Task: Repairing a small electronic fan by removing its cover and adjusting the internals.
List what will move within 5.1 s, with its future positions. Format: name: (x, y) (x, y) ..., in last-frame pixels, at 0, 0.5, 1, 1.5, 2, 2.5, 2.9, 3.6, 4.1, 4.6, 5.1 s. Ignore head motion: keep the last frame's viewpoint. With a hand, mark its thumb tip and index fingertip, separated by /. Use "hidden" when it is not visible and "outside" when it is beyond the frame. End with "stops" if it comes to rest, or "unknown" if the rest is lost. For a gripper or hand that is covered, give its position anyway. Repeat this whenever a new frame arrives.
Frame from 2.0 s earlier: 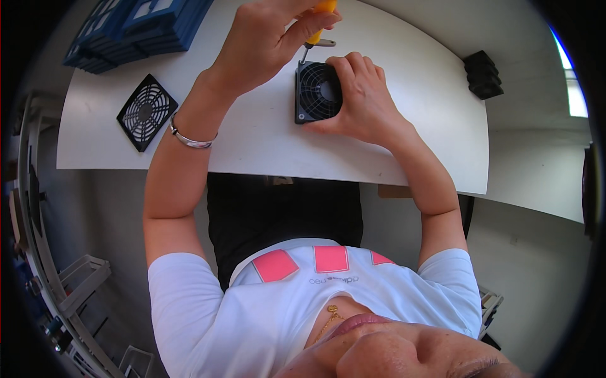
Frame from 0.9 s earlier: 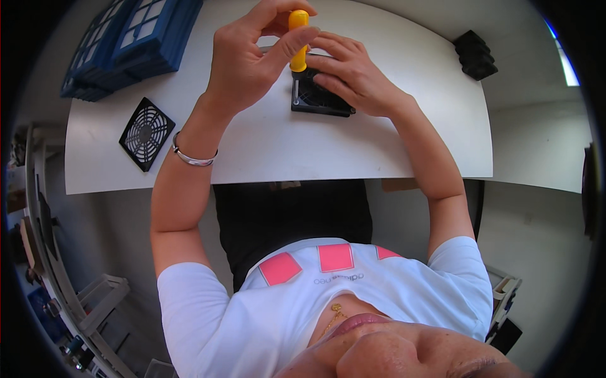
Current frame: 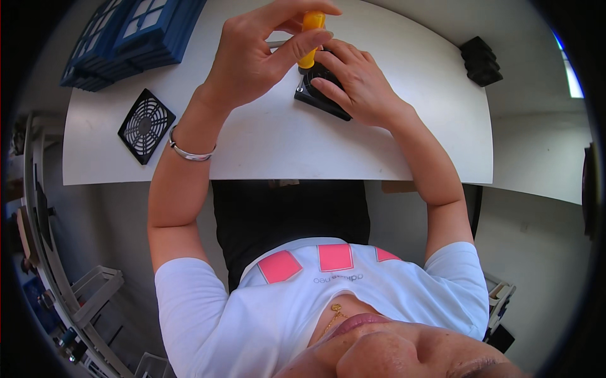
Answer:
yellow-handled screwdriver: (308, 53) (314, 57) (305, 60) (331, 48) (309, 48) (312, 56) (291, 39) (293, 38) (294, 40) (290, 36) (294, 35)
black square cooling fan: (327, 91) (326, 92) (326, 93) (332, 102) (332, 92) (326, 96) (319, 93) stops
black plastic fan grille: (328, 85) (327, 87) (327, 88) (333, 98) (335, 88) (329, 92) (322, 90) stops
left hand: (323, 38)/(325, 13) (329, 40)/(337, 19) (311, 51)/(325, 33) (343, 51)/(336, 28) (317, 30)/(332, 11) (333, 39)/(341, 18) (308, 16)/(305, 0) (313, 16)/outside (317, 13)/outside (311, 12)/outside (305, 18)/outside
right hand: (315, 81)/(311, 56) (325, 72)/(313, 57) (328, 71)/(315, 55) (326, 70)/(321, 57) (345, 132)/(321, 56) (333, 132)/(314, 64) (312, 132)/(317, 60) (312, 131)/(318, 62) (305, 127)/(319, 61) stops

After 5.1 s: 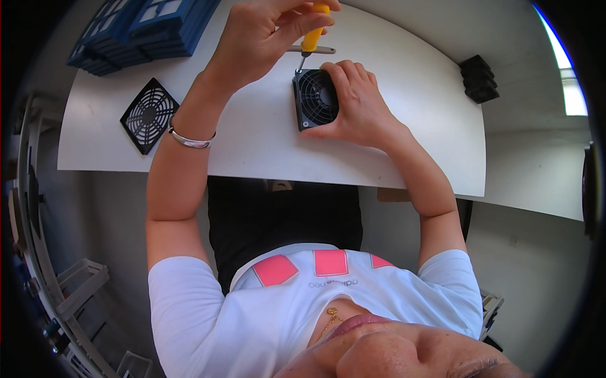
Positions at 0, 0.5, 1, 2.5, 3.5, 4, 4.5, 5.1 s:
yellow-handled screwdriver: (312, 40) (310, 37) (309, 39) (301, 42) (304, 41) (309, 37) (296, 39) (305, 48)
black square cooling fan: (321, 99) (321, 99) (321, 99) (320, 98) (325, 101) (324, 105) (329, 115) (330, 107)
black plastic fan grille: (324, 96) (324, 96) (324, 96) (323, 95) (327, 98) (326, 102) (332, 112) (333, 103)
left hand: (325, 24)/(329, 5) (340, 23)/outside (336, 26)/(332, 3) (329, 40)/(313, 14) (330, 25)/(326, 7) (323, 16)/(320, 6) (308, 1)/outside (324, 22)/(314, 14)
right hand: (308, 132)/(326, 67) (309, 130)/(325, 67) (307, 132)/(326, 67) (303, 136)/(316, 63) (337, 78)/(336, 76) (325, 91)/(325, 71) (329, 98)/(327, 66) (318, 101)/(317, 75)

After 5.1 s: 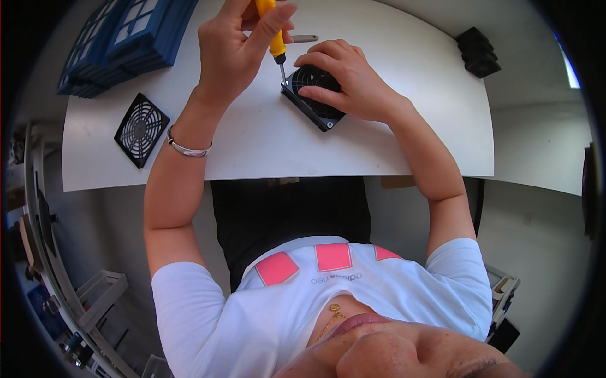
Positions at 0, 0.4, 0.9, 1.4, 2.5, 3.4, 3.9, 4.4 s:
yellow-handled screwdriver: (276, 41) (273, 39) (291, 46) (296, 52) (283, 37) stops
black square cooling fan: (318, 96) (317, 95) (320, 91) (321, 93) (306, 89) stops
black plastic fan grille: (321, 92) (320, 91) (324, 85) (325, 87) (309, 86) stops
left hand: (289, 11)/(280, 4) (284, 10)/(274, 4) (296, 28)/(311, 9) (316, 25)/(306, 7) (311, 17)/outside (302, 1)/outside (287, 11)/outside (296, 10)/outside
right hand: (305, 92)/(301, 65) (302, 92)/(299, 65) (321, 55)/(319, 49) (321, 56)/(321, 53) (296, 128)/(292, 59) stops

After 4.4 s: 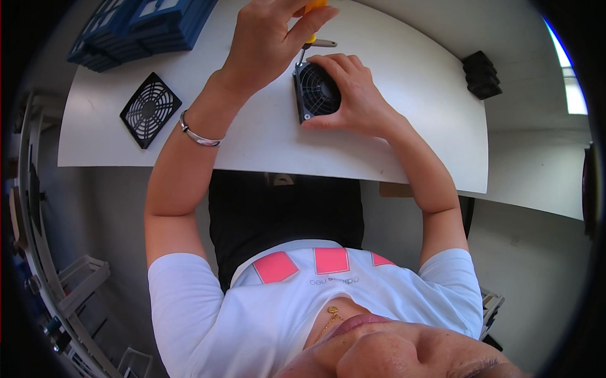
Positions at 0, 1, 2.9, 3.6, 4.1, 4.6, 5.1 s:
yellow-handled screwdriver: (312, 33) (313, 32) (314, 34) (308, 30) (305, 30) stops
left hand: (329, 14)/outside (344, 23)/outside (336, 17)/outside (330, 13)/outside (323, 6)/outside (327, 13)/outside (331, 17)/(316, 0)
right hand: (305, 127)/(314, 61) (307, 127)/(313, 60) (354, 54)/(349, 49) (353, 65)/(352, 60) (350, 64)/(350, 61) (355, 63)/(349, 59) (353, 65)/(354, 61)

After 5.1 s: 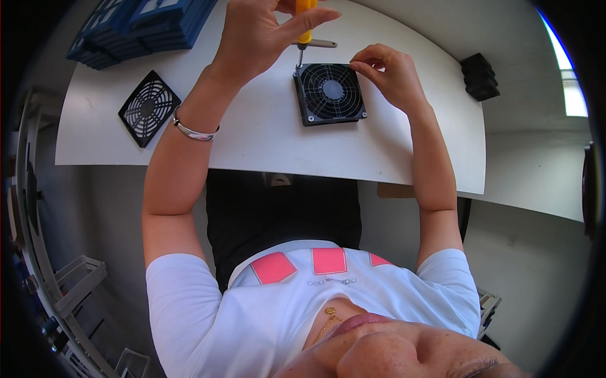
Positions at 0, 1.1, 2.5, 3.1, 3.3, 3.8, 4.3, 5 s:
yellow-handled screwdriver: (304, 31) (311, 36) (286, 18) (295, 18) (273, 21) (273, 55) (268, 54) (266, 53)
black plastic fan grille: (332, 89) (334, 93) (338, 81) (366, 52) (366, 44) (342, 64) (336, 67) (334, 60)
left hand: (333, 18)/(319, 1) (344, 17)/outside outside (297, 2)/outside outside (316, 21)/(309, 44) (317, 32)/(305, 40) (313, 24)/(304, 37)
right hand: (353, 66)/(354, 62) (353, 71)/(350, 66) (343, 114)/(334, 52) (355, 69)/(373, 32) (354, 68)/(374, 22) (337, 95)/(349, 27) (337, 95)/(348, 26) (362, 44)/(352, 41)

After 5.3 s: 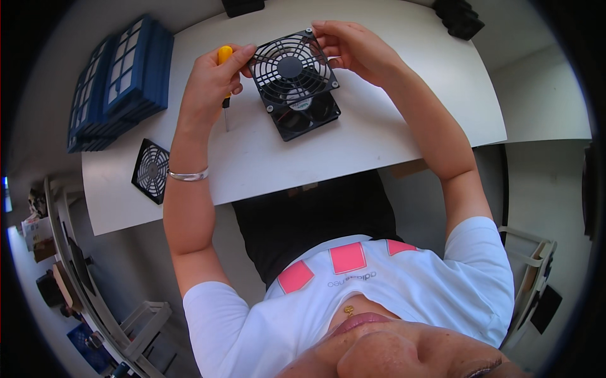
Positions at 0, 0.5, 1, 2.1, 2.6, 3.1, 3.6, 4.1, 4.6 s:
yellow-handled screwdriver: (225, 88) (226, 89) (213, 85) (212, 83) (203, 77) (202, 45) (214, 58) stops
black plastic fan grille: (290, 67) (291, 72) (272, 52) (314, 12) (318, 23) stops
small silver screw: hidden hidden hidden hidden hidden (342, 55) (345, 55) (351, 34) (340, 37)
left hand: (253, 44)/(253, 57) (255, 46)/(257, 60) (229, 38)/(234, 52) (224, 34)/(235, 45) (202, 32)/(216, 40) (213, 39)/(216, 34) (224, 60)/(224, 50) stops
right hand: (311, 29)/(307, 40) (307, 33)/(305, 45) (308, 36)/(318, 62) (335, 16)/(343, 31) (339, 27)/(349, 42) (339, 21)/(344, 23) (351, 54)/(349, 50) (354, 35)/(354, 35) (343, 37)/(342, 34)

